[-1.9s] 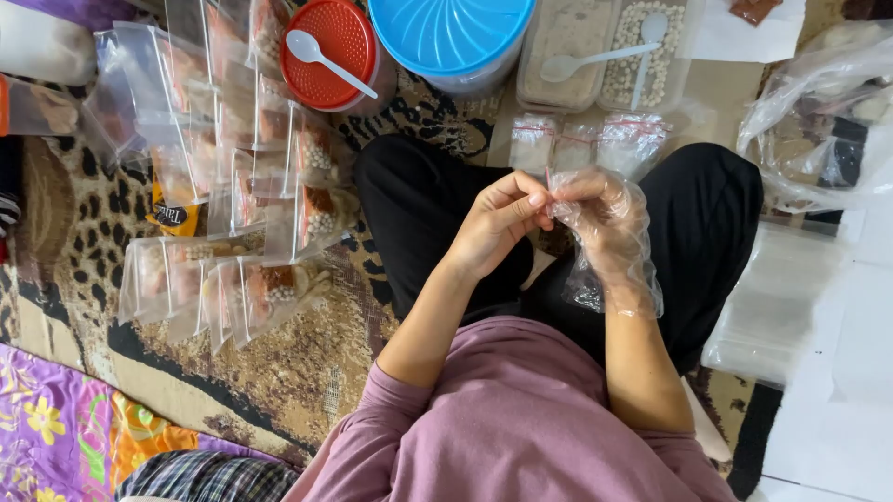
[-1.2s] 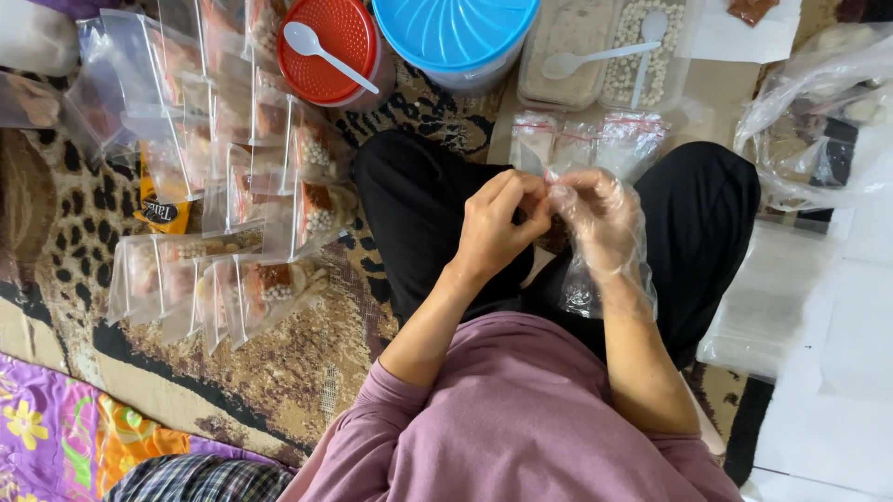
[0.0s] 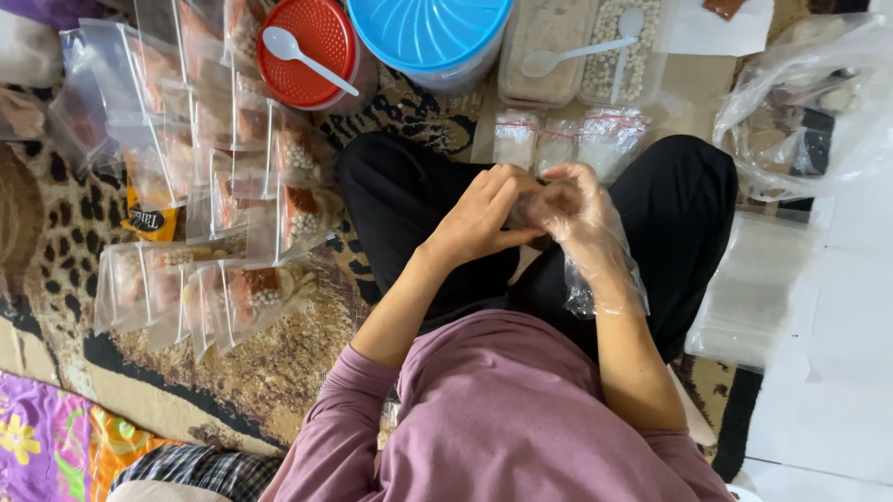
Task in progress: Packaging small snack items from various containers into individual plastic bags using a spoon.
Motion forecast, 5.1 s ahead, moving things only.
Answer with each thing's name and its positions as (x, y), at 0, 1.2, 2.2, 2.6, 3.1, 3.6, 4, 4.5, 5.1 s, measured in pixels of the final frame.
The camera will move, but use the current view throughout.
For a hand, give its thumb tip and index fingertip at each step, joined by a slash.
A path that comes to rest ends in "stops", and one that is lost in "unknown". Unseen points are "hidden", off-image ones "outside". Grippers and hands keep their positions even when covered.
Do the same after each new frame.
small zip bag for white snack balls: (532, 209) (489, 170) (498, 150) stops
white plastic spoon: (624, 53) (624, 53) (624, 53) (624, 53) (624, 53) (624, 53) (654, 34) (638, 71) (642, 76)
clear rectangular plastic lid: hidden (690, 102) outside (558, 38) (554, 32) stops
left hand: (547, 230)/(543, 191) (498, 180)/(491, 153) (489, 142)/(507, 129) (489, 145)/(507, 131) (492, 142)/(509, 130) stops
right hand: (525, 205)/(541, 181) (618, 119)/(632, 112) (722, 66)/(740, 55) (587, 71)/(601, 64) (653, 81)/(660, 81) (594, 92)/(621, 78) (670, 68)/(670, 52) (667, 88)/(654, 85) (666, 79)/(666, 66)

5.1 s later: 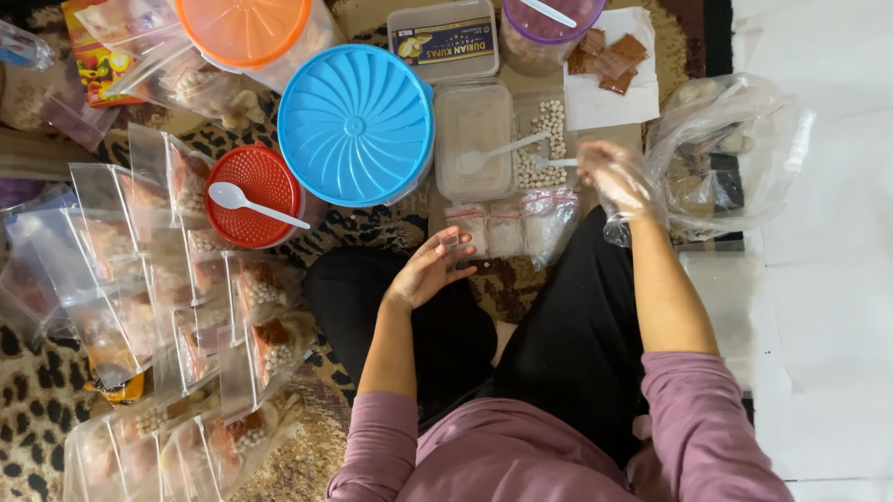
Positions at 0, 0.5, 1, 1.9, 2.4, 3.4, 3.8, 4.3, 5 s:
small zip bag for white snack balls: (452, 251) (452, 247) (499, 204) (530, 159) (497, 167) (532, 171) (526, 167) (490, 166) (505, 178)
white plastic spoon: (561, 162) (579, 149) (611, 154) (612, 144) (565, 161) (612, 159) (612, 152) (564, 158) (608, 152)
left hand: (443, 247)/(456, 230) (447, 249)/(453, 230) (522, 218)/(500, 183) (553, 169)/(534, 133) (512, 175)/(492, 147) (550, 190)/(534, 152) (548, 184)/(528, 147) (516, 170)/(492, 143) (527, 189)/(507, 157)
right hand: (582, 163)/(579, 149) (618, 134)/(602, 133) (668, 147)/(649, 145) (660, 138)/(638, 140) (591, 143)/(579, 147) (675, 139)/(654, 144) (662, 137)/(641, 142) (592, 140)/(581, 145) (667, 138)/(648, 140)

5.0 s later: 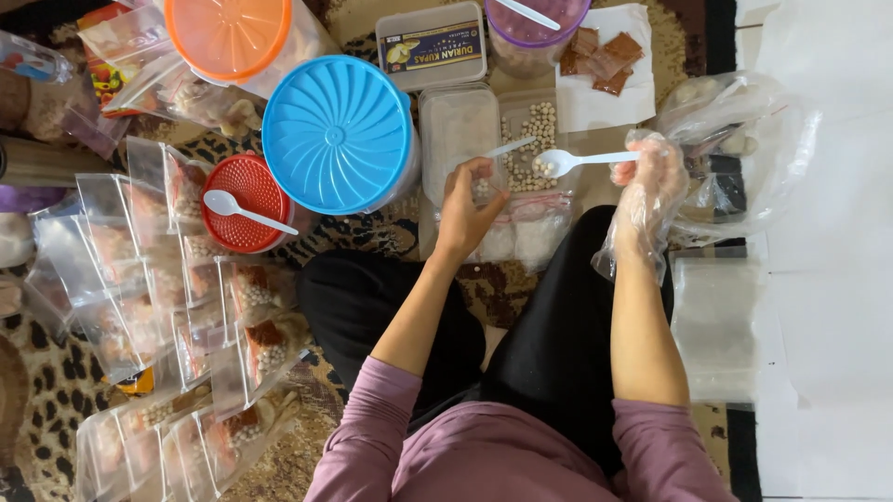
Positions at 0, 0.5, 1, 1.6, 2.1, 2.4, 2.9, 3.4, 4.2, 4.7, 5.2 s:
small zip bag for white snack balls: (486, 184) (490, 182) (476, 187) (493, 185) (507, 182) (490, 179) (485, 180) (503, 180) (501, 193) (500, 236) (488, 308)
white plastic spoon: (583, 159) (570, 160) (550, 166) (592, 161) (566, 173) (577, 154) (560, 159) (579, 168) (559, 160) (537, 168) (537, 168)
left hand: (508, 195)/(487, 163) (516, 195)/(492, 161) (503, 192)/(480, 163) (520, 201)/(499, 164) (534, 198)/(513, 159) (515, 189)/(493, 154) (509, 189)/(487, 156) (527, 197)/(506, 159) (529, 208)/(506, 169) (520, 254)/(507, 214) (505, 324)/(497, 300)
right hand: (646, 144)/(628, 146) (629, 143)/(610, 152) (580, 143)/(570, 150) (653, 148)/(636, 149) (609, 153)/(591, 163) (603, 140)/(599, 146) (609, 132)/(591, 140) (647, 149)/(626, 154) (580, 181)/(582, 165) (508, 246)/(518, 237) (493, 305)/(496, 313)

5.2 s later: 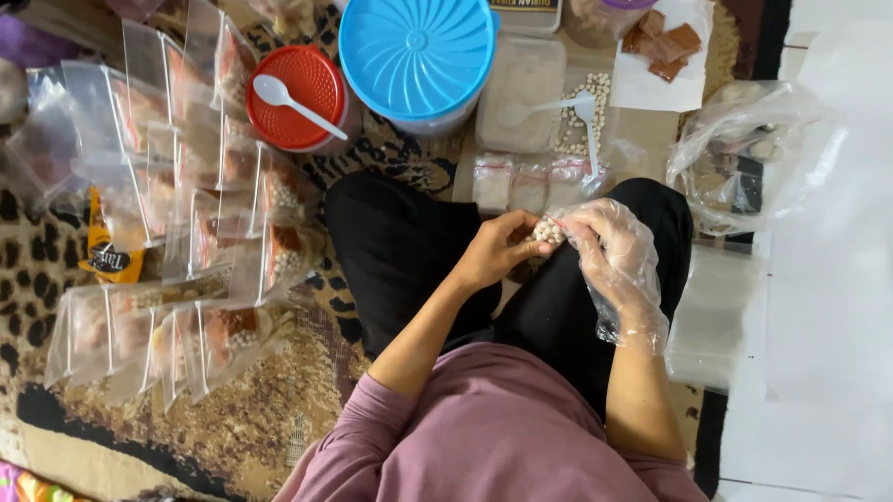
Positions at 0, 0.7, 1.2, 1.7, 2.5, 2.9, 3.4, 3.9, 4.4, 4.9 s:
small zip bag for white snack balls: (548, 230) (536, 246) (532, 254) (529, 243) (528, 258) (532, 259) (531, 252) (523, 254) (489, 233) (469, 214)
left hand: (555, 253)/(548, 232) (544, 263)/(548, 238) (531, 243)/(532, 241) (543, 254)/(538, 244) (532, 243)/(531, 239) (534, 236)/(533, 231) (530, 234)/(529, 233) (522, 234)/(520, 235) (473, 212)/(472, 214) (485, 219)/(463, 188)
right hand: (565, 218)/(565, 229) (538, 243)/(543, 250) (528, 250)/(544, 235) (541, 235)/(546, 242) (526, 246)/(531, 244) (529, 234)/(533, 237) (535, 242)/(541, 237) (533, 245)/(540, 242) (577, 199)/(584, 198) (550, 139)/(559, 148)

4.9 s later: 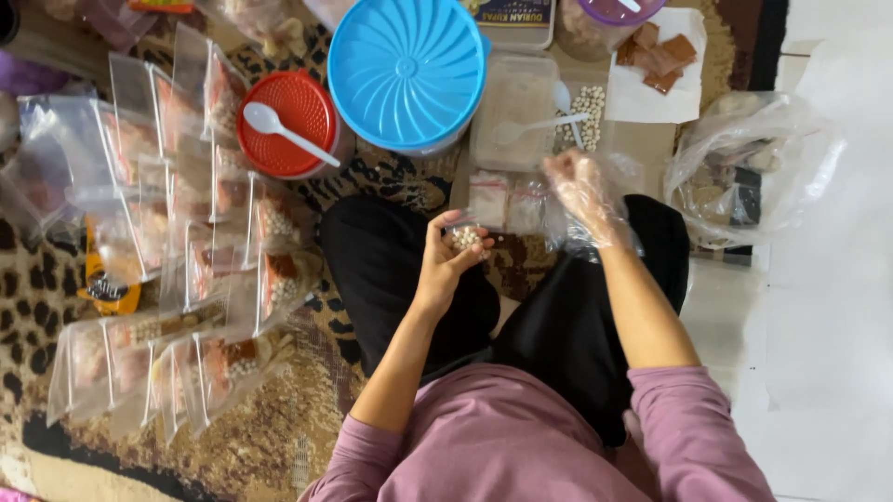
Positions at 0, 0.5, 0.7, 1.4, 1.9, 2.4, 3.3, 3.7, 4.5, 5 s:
small zip bag for white snack balls: (465, 237) (470, 231) (476, 238) (471, 231) (406, 97) stops
clear rectangular plastic lid: (513, 112) (616, 81) (650, 100) (642, 142) (639, 150) (632, 157) stops
small clear zip bag with red strip: hidden hidden hidden hidden hidden (505, 185) (491, 195) (509, 198) (519, 271) (521, 272)
left hand: (479, 246)/(457, 215) (480, 229)/(480, 206) (478, 222)/(485, 211) (470, 212)/(472, 204) (402, 75)/(385, 34) (472, 201)/(482, 193) (514, 220)/(512, 215) (491, 212)/(488, 219) (500, 278)/(498, 269) (521, 290)/(519, 281)
right hand: (543, 163)/(553, 170) (621, 145)/(622, 148) (657, 153)/(657, 164) (657, 167)/(657, 165) (603, 169)/(620, 127) (609, 152)/(643, 123) (605, 163)/(602, 158) (578, 200)/(575, 189) (526, 277)/(530, 289) (522, 290)/(520, 293)

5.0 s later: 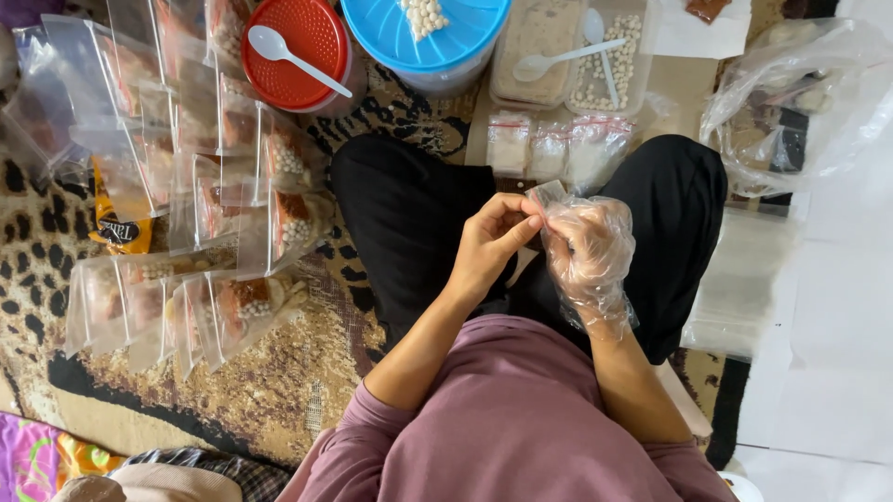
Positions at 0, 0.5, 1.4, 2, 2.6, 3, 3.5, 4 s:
small clear zip bag with red strip: (547, 199) (551, 198) (534, 217) (533, 237) (529, 241) (526, 235) stops
left hand: (546, 219)/(543, 211) (550, 219)/(548, 214) (539, 224)/(536, 219) (547, 224)/(541, 224) (538, 219)/(533, 218) (534, 214)/(529, 213) stops
right hand: (549, 215)/(547, 219) (559, 214)/(549, 219) (540, 215)/(546, 217) (552, 228)/(552, 222) (542, 236)/(539, 225) (547, 223)/(539, 214) (533, 223)/(550, 227) (536, 227)/(554, 233)

